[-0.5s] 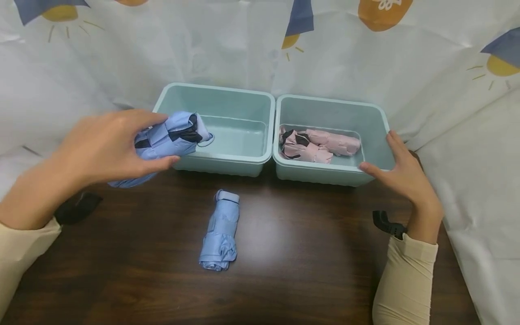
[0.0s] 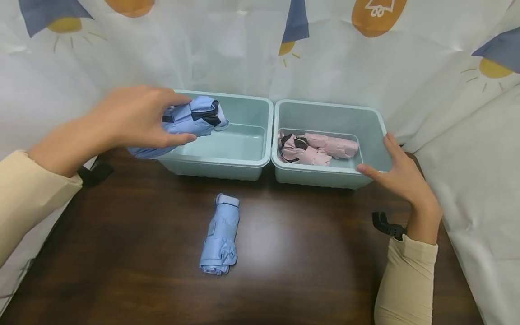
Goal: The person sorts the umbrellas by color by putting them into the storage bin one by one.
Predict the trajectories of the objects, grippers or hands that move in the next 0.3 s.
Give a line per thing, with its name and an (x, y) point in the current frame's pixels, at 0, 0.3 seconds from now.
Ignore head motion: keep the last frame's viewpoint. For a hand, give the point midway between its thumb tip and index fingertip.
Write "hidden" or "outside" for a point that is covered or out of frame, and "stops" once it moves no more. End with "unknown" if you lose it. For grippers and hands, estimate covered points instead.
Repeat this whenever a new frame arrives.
left hand: (182, 120) (190, 113)

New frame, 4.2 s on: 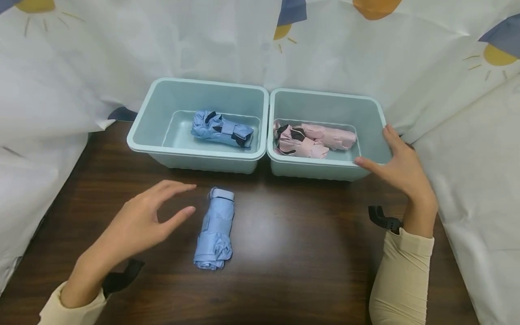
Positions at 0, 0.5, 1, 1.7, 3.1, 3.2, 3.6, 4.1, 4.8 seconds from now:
light blue folded umbrella: (214, 229) (214, 229) (218, 228) (221, 227) (217, 226) (215, 222) (197, 202) (184, 178) (186, 137)
left hand: (183, 200) (197, 221) (210, 223) (213, 227) (211, 227) (209, 223) (190, 204) (178, 182) (180, 140)

